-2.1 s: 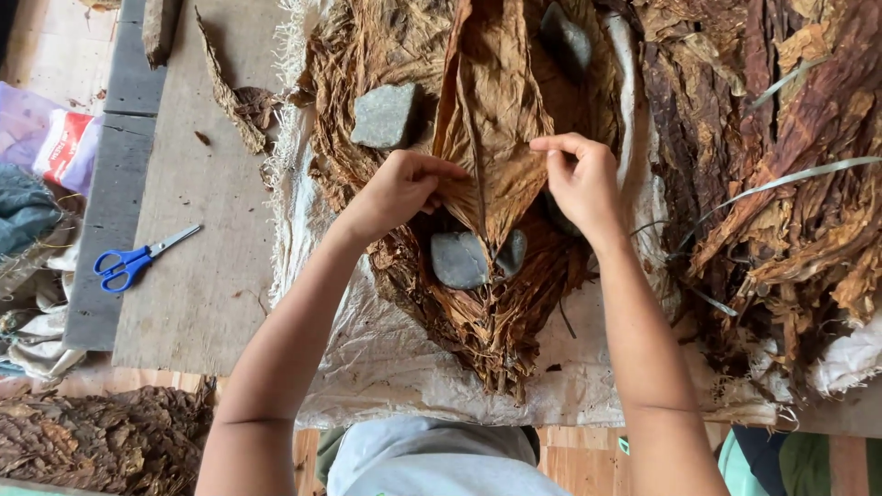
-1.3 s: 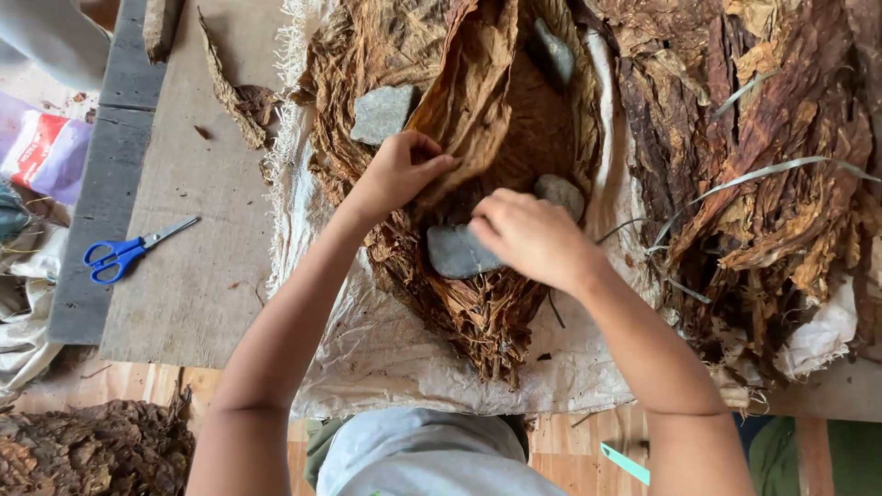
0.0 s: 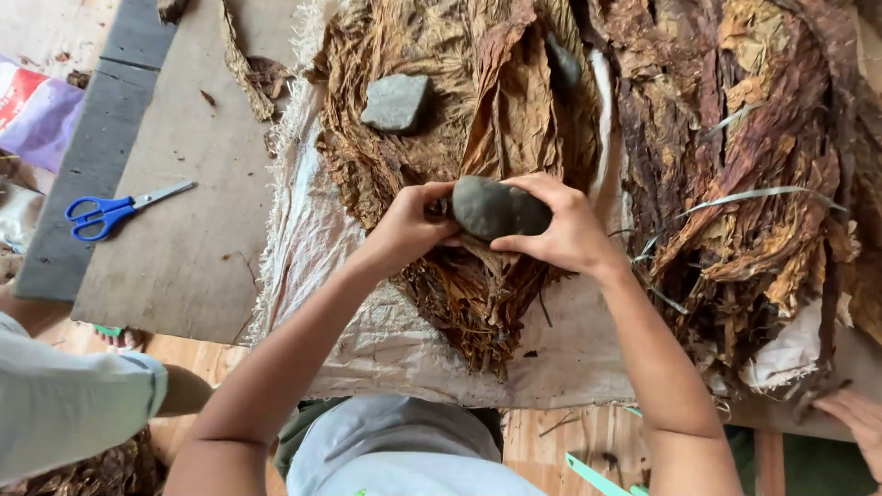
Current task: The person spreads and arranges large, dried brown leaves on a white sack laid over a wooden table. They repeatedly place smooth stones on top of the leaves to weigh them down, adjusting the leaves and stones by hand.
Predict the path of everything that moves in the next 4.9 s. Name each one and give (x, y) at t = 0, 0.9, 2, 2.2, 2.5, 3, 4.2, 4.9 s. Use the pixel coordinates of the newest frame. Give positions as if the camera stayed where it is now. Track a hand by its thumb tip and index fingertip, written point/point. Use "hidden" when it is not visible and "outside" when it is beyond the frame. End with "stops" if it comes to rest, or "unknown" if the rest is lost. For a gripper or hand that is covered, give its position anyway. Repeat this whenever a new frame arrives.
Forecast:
large oblong dark grey stone: (499, 209) (489, 232) stops
angular pale green-grey stone: (395, 103) (395, 103) (395, 103) (395, 103) (395, 103) (392, 120) (434, 103) (434, 103)
round speckled grey stone: hidden hidden hidden hidden hidden hidden (551, 234) (499, 132)
broad golden-brown dried leaf: (507, 117) (496, 146) (487, 107) (487, 107) (481, 131) (479, 154) (497, 116) (508, 150)
left hand: (464, 231)/(467, 186) (519, 75)/(496, 52) outside outside (462, 24)/(454, 13) (437, 109)/(410, 85) (537, 235)/(560, 219) (488, 162)/(489, 110)
right hand: (494, 251)/(502, 189) (543, 106)/(533, 92) (510, 75)/(532, 7) (513, 82)/(524, 14) (474, 73)/(476, 25) (437, 119)/(440, 101) (544, 105)/(564, 88) (547, 119)/(549, 126)

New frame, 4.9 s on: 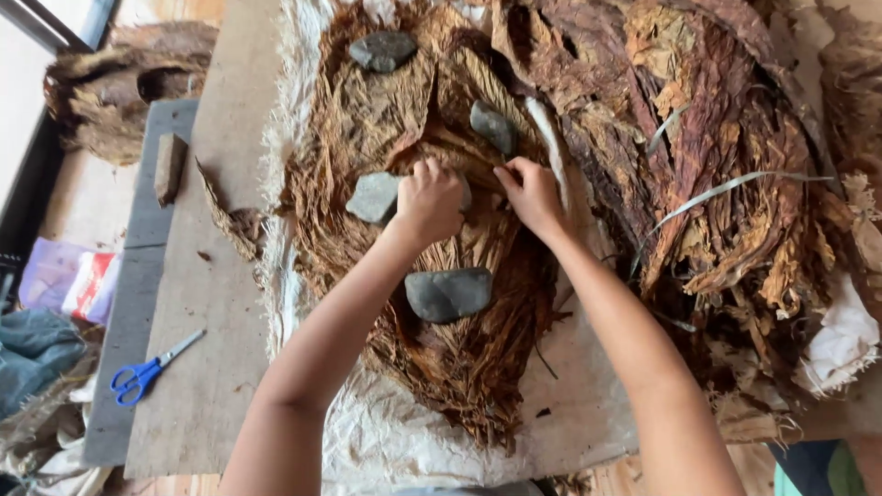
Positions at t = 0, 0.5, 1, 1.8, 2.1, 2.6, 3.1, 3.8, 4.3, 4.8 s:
round speckled grey stone: (456, 194) (464, 191) (494, 193) stops
broad golden-brown dried leaf: (469, 207) (482, 209) (449, 202) (433, 184) (429, 183) (414, 172) (415, 173) (414, 175) (436, 165) (445, 182)
left hand: (458, 221)/(442, 177) (464, 222)/(459, 168) (435, 155)/(429, 153) (416, 115)/(404, 91) (436, 99)/(415, 76) (400, 68)/(417, 75) (406, 87)/(389, 71) (375, 86)/(384, 76) (379, 23)/(382, 22) (406, 45)/(418, 35)
right hand: (494, 170)/(500, 175) (514, 169)/(514, 172) (484, 150)/(496, 134) (469, 54)/(463, 63) (433, 67)/(452, 97) (432, 65)/(443, 62) (440, 67)/(444, 63) (459, 87)/(469, 87) (481, 74)/(484, 85) (465, 84)/(472, 100)

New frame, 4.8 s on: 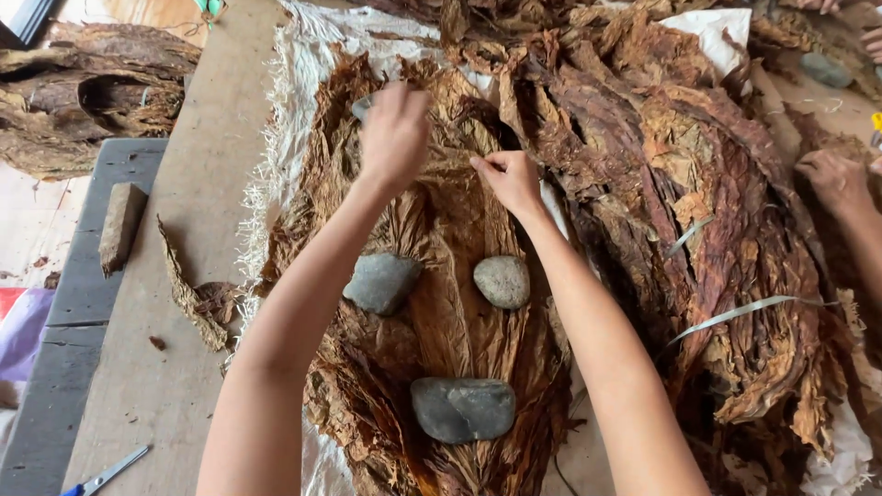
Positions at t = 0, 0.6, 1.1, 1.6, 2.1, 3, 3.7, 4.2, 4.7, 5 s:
narrow blue-grey stone: hidden (518, 197) (500, 213) stops
rough charcoal stone: (369, 109) (369, 109) (369, 109) (394, 109) (344, 74) (400, 122) (386, 124) stops
broad golden-brown dried leaf: (446, 262) (452, 252) (448, 264) (447, 260) (442, 247) (447, 252) (447, 252) (447, 252) (447, 252) (436, 241)
left hand: (415, 116)/(427, 107) (499, 180)/(498, 169) (487, 176)/(481, 159) (407, 139)/(383, 96) (381, 102)/(342, 83) (417, 151)/(403, 132) (433, 160)/(414, 148) (452, 202)/(425, 163) (455, 194)/(415, 158) (377, 178)/(356, 151)
right hand: (470, 158)/(474, 173) (507, 210)/(502, 183) (502, 234)/(501, 198) (424, 157)/(426, 150) (402, 125)/(408, 116) (404, 184)/(428, 158) (417, 171)/(413, 166) (498, 135)/(514, 93) (442, 146)/(447, 132) (459, 138)/(463, 141)

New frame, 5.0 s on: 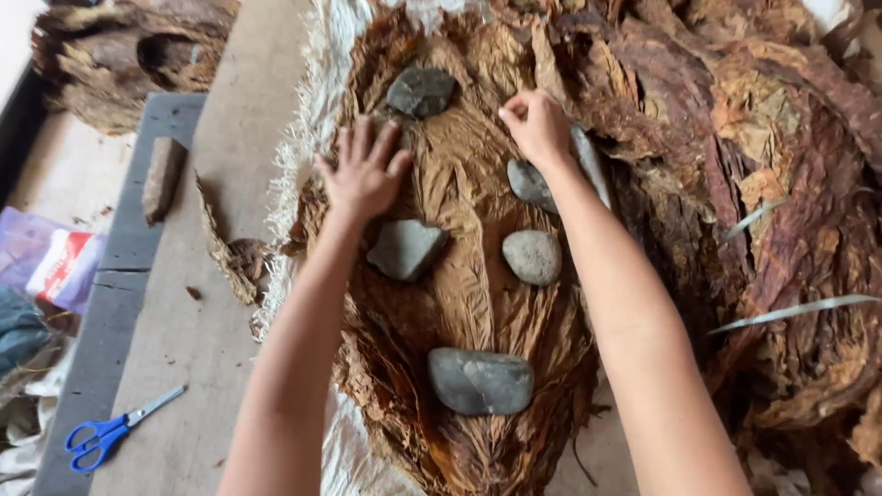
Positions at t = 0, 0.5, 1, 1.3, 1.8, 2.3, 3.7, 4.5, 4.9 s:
narrow crumpled dark brown dried leaf: hidden hidden hidden hidden hidden hidden hidden (653, 236) (520, 243)
left hand: (411, 150)/(392, 120) (398, 149)/(382, 119) (397, 144)/(363, 119) (389, 144)/(360, 122) (313, 183)/(317, 165) (270, 209)/(279, 195) (326, 326)/(327, 292) (586, 432)/(554, 356) (432, 325)/(455, 343)
right hand: (503, 109)/(506, 112) (497, 91)/(500, 101) (537, 114)/(501, 99) (758, 96)/(749, 84) outside outside outside (695, 209)/(707, 149) (469, 301)/(448, 277)

